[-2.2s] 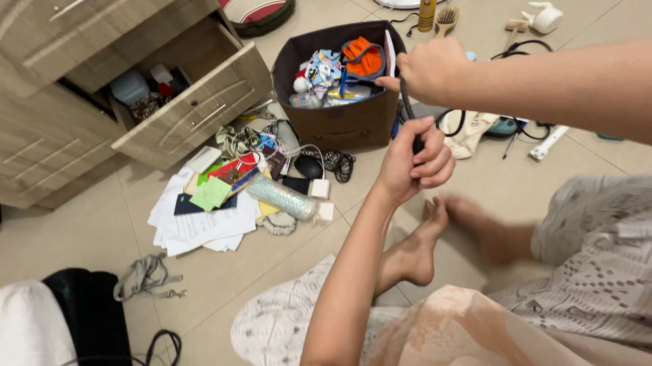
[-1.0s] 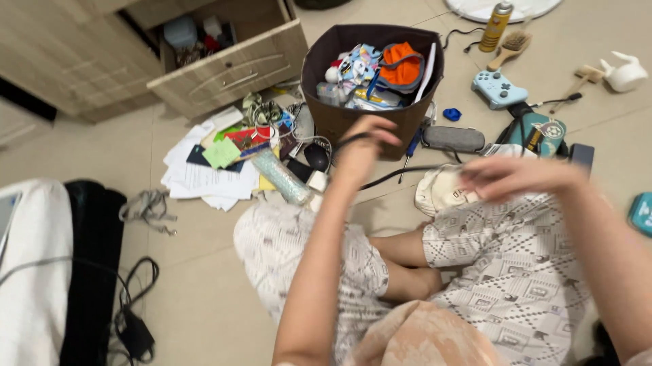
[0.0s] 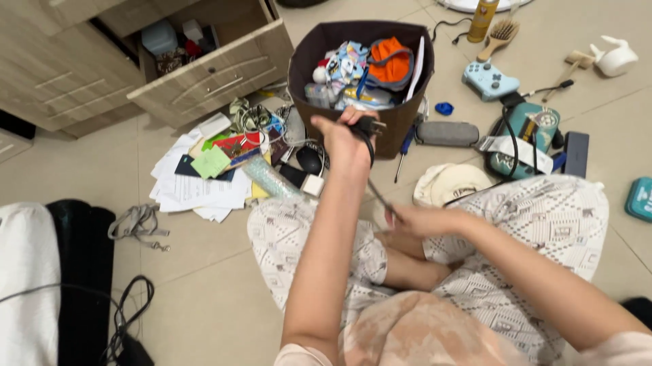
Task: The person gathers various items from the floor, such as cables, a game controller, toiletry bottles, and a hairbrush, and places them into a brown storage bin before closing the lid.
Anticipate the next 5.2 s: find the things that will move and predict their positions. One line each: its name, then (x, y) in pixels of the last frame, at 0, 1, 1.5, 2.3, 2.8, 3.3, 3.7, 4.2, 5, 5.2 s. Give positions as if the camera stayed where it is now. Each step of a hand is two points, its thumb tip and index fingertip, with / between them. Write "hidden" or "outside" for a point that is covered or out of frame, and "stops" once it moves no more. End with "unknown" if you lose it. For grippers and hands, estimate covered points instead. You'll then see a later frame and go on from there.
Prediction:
black power cord: (367, 147) (392, 126) (367, 91) (431, 171) (377, 125) (388, 163) (422, 177) (406, 174) (390, 161) (407, 169)
left hand: (310, 116)/(344, 118) (359, 74)/(382, 85) (337, 56)/(325, 35) (465, 202)/(441, 223) (406, 96)/(406, 96) (409, 165)/(409, 166) (408, 169)/(426, 175) (385, 149)/(381, 178) (407, 149)/(406, 180) (431, 181)/(426, 191)
right hand: (389, 229)/(388, 222) (393, 153)/(394, 136) (426, 170)/(412, 151) (462, 111)/(462, 101) (382, 202)/(375, 196) (429, 170)/(419, 160) (454, 118)/(449, 112) (473, 108)/(473, 105) (441, 141)/(444, 131) (435, 141)/(437, 127)

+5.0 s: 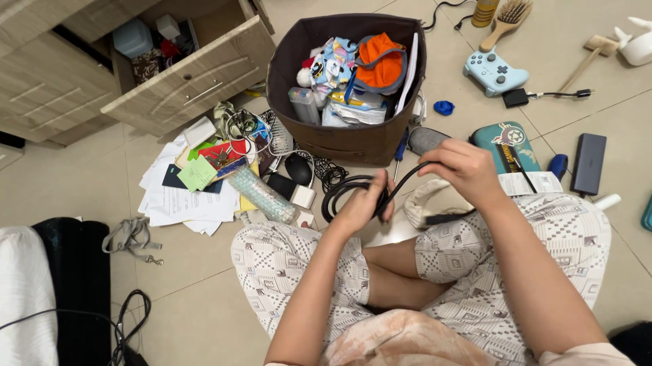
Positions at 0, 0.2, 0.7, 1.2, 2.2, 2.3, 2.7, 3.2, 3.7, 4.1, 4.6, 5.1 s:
black power cord: (365, 193) (383, 202) (410, 198) (385, 198) (387, 188) (386, 195) (354, 159) (336, 168) (385, 195) (383, 197) (387, 194) (395, 188)
left hand: (384, 177)/(385, 209) (409, 215)/(404, 225) (394, 177)/(379, 194) (374, 186)/(389, 185) (374, 174)/(376, 195) (368, 172)/(371, 199) (342, 135)/(350, 134) (367, 159)/(364, 159) (392, 195)/(392, 208) (364, 182)/(359, 197) (379, 176)/(382, 175) (391, 173)/(389, 160)
right hand: (418, 173)/(422, 162) (413, 171)/(415, 156) (449, 159)/(390, 168) (404, 186)/(395, 170) (411, 178)/(396, 160) (412, 174)/(400, 161) (383, 216)/(375, 210) (388, 205)/(379, 196) (400, 186)/(401, 173) (398, 200)/(382, 162) (411, 170)/(401, 155) (407, 181)/(400, 173)

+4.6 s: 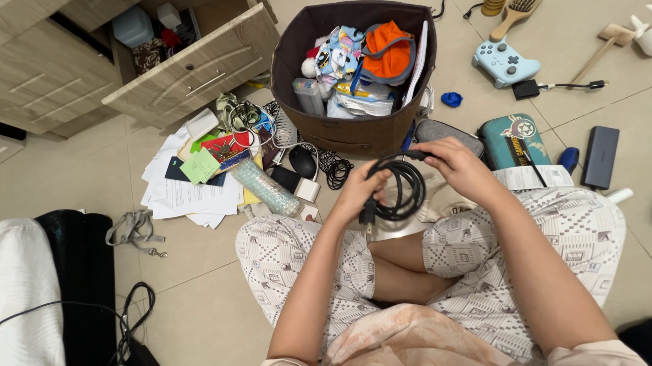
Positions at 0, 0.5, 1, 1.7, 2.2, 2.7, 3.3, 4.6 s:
black power cord: (397, 189) (406, 183) (416, 188) (421, 186) (422, 189) (421, 187) (424, 185) (400, 172)
left hand: (389, 170)/(392, 170) (403, 168)/(400, 154) (417, 179)/(402, 140) (419, 179)/(406, 144) (421, 190)/(417, 151) (421, 183)/(417, 157) (409, 166)/(414, 153) (380, 147)/(384, 147)
right hand: (424, 165)/(413, 148) (418, 176)/(410, 167) (418, 171)/(406, 166) (424, 170)/(410, 162) (426, 172)/(411, 165) (426, 171)/(412, 169) (425, 162)/(416, 164) (410, 177)/(401, 154)

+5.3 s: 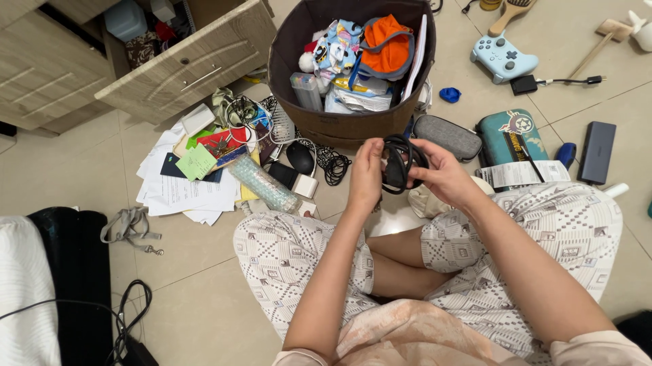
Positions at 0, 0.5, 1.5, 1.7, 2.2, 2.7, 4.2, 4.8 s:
black power cord: (400, 165) (403, 164) (421, 154) (410, 152) (372, 74) (372, 89) (371, 99) (371, 99)
left hand: (380, 142)/(385, 145) (386, 142)/(386, 140) (418, 185)/(403, 132) (415, 170)/(390, 129) (376, 105)/(351, 38) (373, 89)/(346, 76) (443, 71)/(440, 60) (450, 139)/(444, 124)
right hand: (410, 173)/(402, 144) (412, 170)/(407, 144) (437, 139)/(429, 130) (425, 142)/(422, 127) (398, 68)/(394, 42) (385, 83)/(384, 67) (465, 71)/(456, 58) (481, 106)/(492, 78)

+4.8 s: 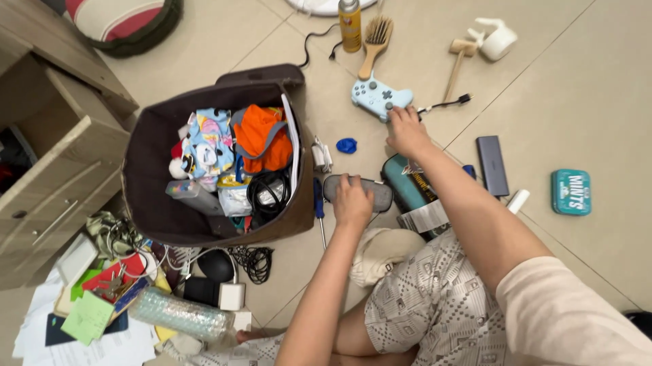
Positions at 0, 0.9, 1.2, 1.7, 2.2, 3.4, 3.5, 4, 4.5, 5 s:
white charger with cable: (322, 156) (337, 150) (356, 140) (353, 140) (262, 151) (271, 178) stops
left hand: (370, 192)/(358, 177) (373, 207)/(360, 182) (373, 208)/(359, 185) (334, 206)/(333, 194) (211, 207)/(209, 191) (248, 202)/(236, 185) (260, 200)/(254, 184) (342, 183)/(341, 169) (363, 205)/(354, 180) (362, 222)/(356, 195)
right hand: (389, 142)/(389, 113) (348, 164)/(326, 143) (355, 157)/(344, 145) (359, 134)/(358, 120) (268, 146)/(256, 119) (292, 166)/(279, 162) (313, 158)/(297, 152) (392, 144)/(398, 120) (391, 150)/(396, 115) (384, 171)/(376, 145)

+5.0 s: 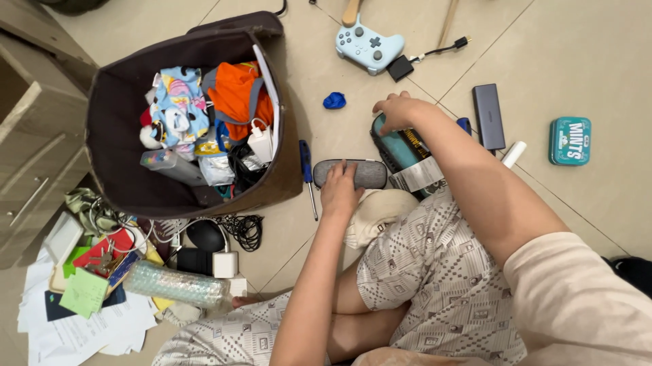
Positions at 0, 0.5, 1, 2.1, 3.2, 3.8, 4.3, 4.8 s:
light blue game controller: (368, 48) (367, 53) (365, 60) (340, 51) (209, 184) (190, 180) (211, 200) (211, 200)
left hand: (361, 191)/(354, 163) (358, 180)/(350, 168) (358, 178)/(350, 166) (355, 178)/(353, 162) (216, 191)/(197, 171) (206, 192)/(200, 187) (179, 185)/(170, 171) (313, 166)/(313, 149)
right hand: (383, 136)/(374, 109) (379, 102)/(376, 60) (374, 96)/(368, 78) (336, 91)/(368, 41) (247, 202)/(219, 158) (238, 192)/(223, 178) (207, 181)/(200, 175) (385, 96)/(374, 90)

